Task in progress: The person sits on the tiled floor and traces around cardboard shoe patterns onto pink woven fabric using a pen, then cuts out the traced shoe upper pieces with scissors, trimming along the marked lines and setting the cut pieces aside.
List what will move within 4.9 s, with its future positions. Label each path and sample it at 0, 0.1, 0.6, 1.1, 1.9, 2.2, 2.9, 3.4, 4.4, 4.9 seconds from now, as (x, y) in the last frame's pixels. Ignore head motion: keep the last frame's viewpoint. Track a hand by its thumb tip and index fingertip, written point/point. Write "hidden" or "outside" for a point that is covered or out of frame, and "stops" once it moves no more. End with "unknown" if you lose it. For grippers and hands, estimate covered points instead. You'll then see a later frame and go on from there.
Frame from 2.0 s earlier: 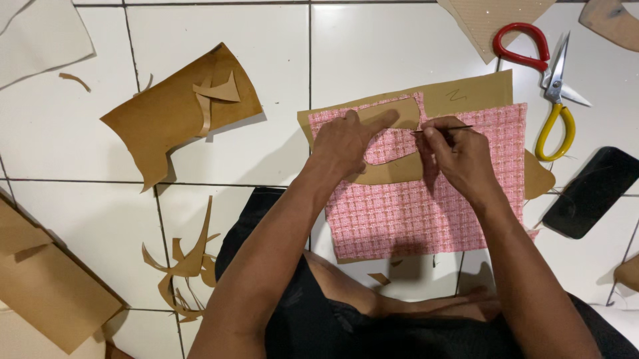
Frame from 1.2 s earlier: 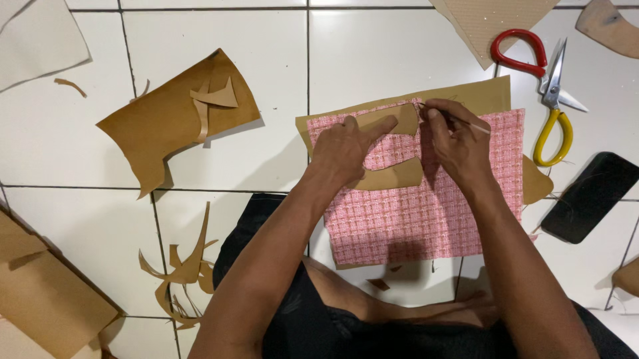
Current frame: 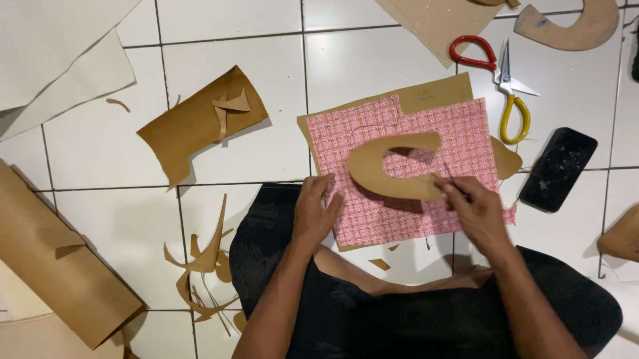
thin pen: (450, 176) (491, 191) (609, 221) outside (586, 174) (534, 151) (419, 144) stops
U-shaped brown cardboard pattern: (369, 165) (402, 180) (478, 167) (614, 169) (590, 79) stops
scissors with red and yellow handles: (503, 83) (503, 83) (503, 83) (503, 83) (503, 83) (503, 83) (549, 60) (602, 149) outside (586, 327)
large pink woven fabric sheet: (404, 170) (404, 170) (404, 170) (404, 170) (404, 170) (405, 171) (422, 171) (384, 188) (507, 275) (476, 274)
left hand: (342, 195)/(334, 174) (336, 200)/(327, 183) (344, 225)/(333, 201) (366, 247)/(349, 206) (361, 226)/(344, 200) (345, 198)/(328, 187) (372, 183)/(375, 178) (377, 249)/(374, 223) (420, 301)/(427, 275) (446, 339)/(444, 297)
right hand: (445, 190)/(437, 185) (484, 208)/(476, 198) (603, 248)/(593, 233) outside (602, 177)/(594, 173) (548, 158)/(563, 157) (567, 85)/(585, 80) (615, 215)/(617, 196) outside outside

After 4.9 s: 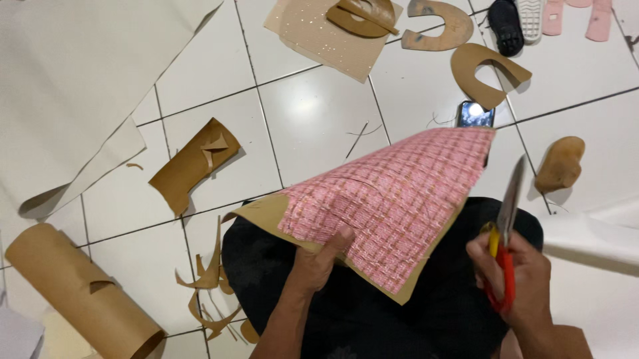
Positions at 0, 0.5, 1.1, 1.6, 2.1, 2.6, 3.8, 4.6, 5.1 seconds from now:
scissors with red and yellow handles: (502, 234) (413, 263) (396, 289) (380, 296) (363, 283) (353, 281) (315, 276) (307, 268) (331, 259)
large pink woven fabric sheet: (389, 204) (334, 212) (314, 238) (319, 257) (299, 261) (297, 260) (298, 267) (294, 219) (344, 169)
left hand: (348, 232)/(346, 209) (301, 253)/(299, 229) (286, 282)/(283, 260) (255, 290)/(265, 276) (261, 281)/(255, 259) (248, 284)/(246, 264) (243, 310)/(244, 286) (206, 329)/(218, 309) (232, 275)/(220, 242)
right hand: (476, 247)/(477, 252) (421, 289)/(401, 278) (396, 312)/(403, 322) (381, 321)/(391, 329) (360, 277)/(375, 315) (345, 272)/(362, 309) (310, 270)/(327, 299) (323, 276)/(288, 319) (329, 315)/(306, 282)

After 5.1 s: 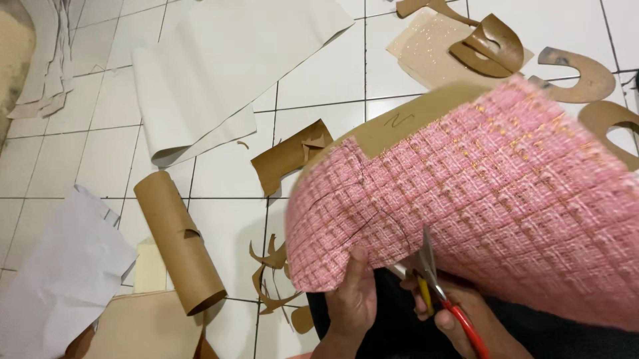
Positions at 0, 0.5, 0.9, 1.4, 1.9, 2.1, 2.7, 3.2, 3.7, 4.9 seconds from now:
scissors with red and yellow handles: (428, 271) (437, 285) (449, 281) (486, 267) (509, 259) (594, 277) (535, 291) (506, 242) (523, 237) (539, 274)
large pink woven fabric sheet: (439, 194) (419, 212) (424, 221) (512, 206) (536, 208) (509, 201) stops
pink fabric shoe upper piece: hidden hidden hidden (383, 258) (396, 282) (426, 321) (431, 293) (400, 218) (406, 198) (440, 216)
left hand: (357, 252)/(345, 223) (367, 263)/(372, 256) (385, 273)/(391, 254) (427, 285)/(407, 237) (425, 333)/(424, 313) outside/(399, 326) (402, 310)/(412, 293) (354, 210)/(371, 198) (357, 194)/(374, 182) (399, 211)/(412, 195)
right hand: (444, 314)/(405, 283) (449, 326)/(429, 301) (460, 322)/(435, 298) (512, 296)/(464, 271) (528, 276)/(490, 281) (552, 307)/(512, 287) (478, 308)/(481, 292) (466, 262)/(466, 257) (476, 254)/(475, 244) (490, 281)/(495, 269)

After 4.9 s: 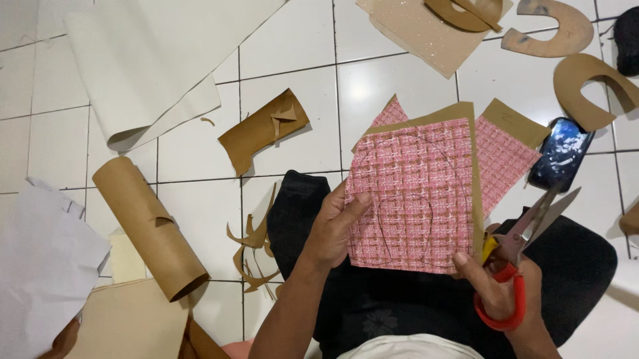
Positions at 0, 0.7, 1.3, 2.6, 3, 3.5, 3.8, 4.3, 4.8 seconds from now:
scissors with red and yellow handles: (510, 246) (524, 257) (478, 284) (467, 281) (465, 288) stops
pink fabric shoe upper piece: (412, 194) (411, 204) (357, 171) (357, 179) (367, 197) (372, 214) (381, 221) (392, 239) (402, 253)
left hand: (367, 195)/(382, 175) (388, 240)/(379, 185) (341, 211)/(306, 164) (346, 227)/(304, 176) (351, 245)/(312, 190) (354, 260)/(316, 201) (361, 267)/(330, 209) (369, 282)/(347, 221) (374, 294)/(358, 230)
right hand: (463, 257)/(468, 243) (472, 265)/(479, 251) (490, 311)/(453, 280) (461, 321)/(460, 299) (459, 328)/(459, 302) (459, 334)/(457, 307) (457, 327)/(461, 310) (457, 327)/(468, 315) (460, 329)/(462, 310)

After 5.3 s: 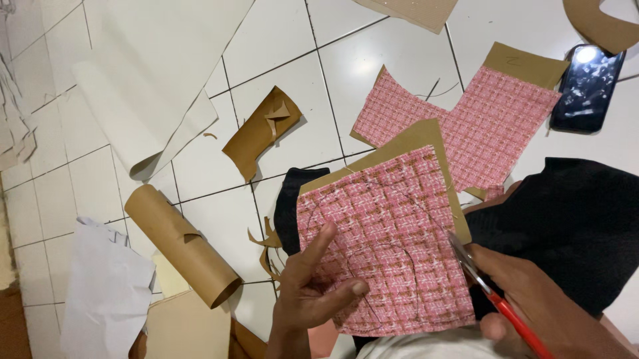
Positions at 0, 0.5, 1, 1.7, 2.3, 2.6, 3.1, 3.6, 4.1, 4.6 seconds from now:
scissors with red and yellow handles: (475, 274) (468, 263) (474, 266) (471, 262) (468, 258) (465, 259) (465, 257) (465, 220) (468, 218) (468, 204)
pink fabric shoe upper piece: (386, 244) (385, 249) (393, 258) (390, 269) (395, 278) (389, 280) (379, 279) (369, 232) (351, 182) (356, 186)
left hand: (360, 288)/(333, 224) (356, 290)/(332, 225) (363, 297)/(344, 231) (360, 300)/(351, 232) (360, 308)/(361, 238) (355, 310)/(360, 240) (347, 307)/(364, 235) (400, 237)/(409, 218) (400, 212)/(416, 206) (411, 208)/(433, 203)
right hand: (483, 310)/(449, 263) (470, 313)/(475, 290) (476, 307)/(471, 282) (468, 305)/(486, 294) (468, 307)/(481, 284) (469, 311)/(483, 288) (465, 311)/(475, 276) (454, 259)/(446, 233) (467, 266)/(451, 245) (467, 248)/(444, 225)

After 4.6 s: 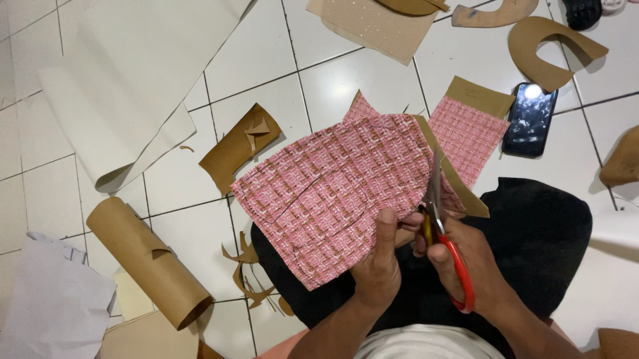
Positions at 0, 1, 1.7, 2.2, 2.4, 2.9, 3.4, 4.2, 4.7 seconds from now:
scissors with red and yellow handles: (433, 211) (426, 202) (430, 213) (434, 219) (432, 218) (436, 230) (433, 238) (427, 234) (426, 232)
pink fabric shoe upper piece: (334, 194) (321, 182) (321, 189) (329, 191) (335, 197) (337, 198) (330, 198) (324, 203) (332, 210)
left hand: (384, 215)/(404, 211) (368, 201)/(382, 198) (360, 215)/(369, 209) (360, 224)/(364, 209) (362, 230)/(369, 217) (359, 243)/(361, 217) (341, 235)/(334, 208) (340, 239)/(331, 208) (345, 247)/(339, 215)
right hand: (432, 249)/(414, 232) (420, 238)/(413, 233) (426, 253)/(427, 245) (426, 259)/(429, 248) (430, 259)/(428, 240) (429, 267)/(432, 240) (436, 279)/(431, 255) (423, 275)/(428, 258) (421, 273)/(428, 255)

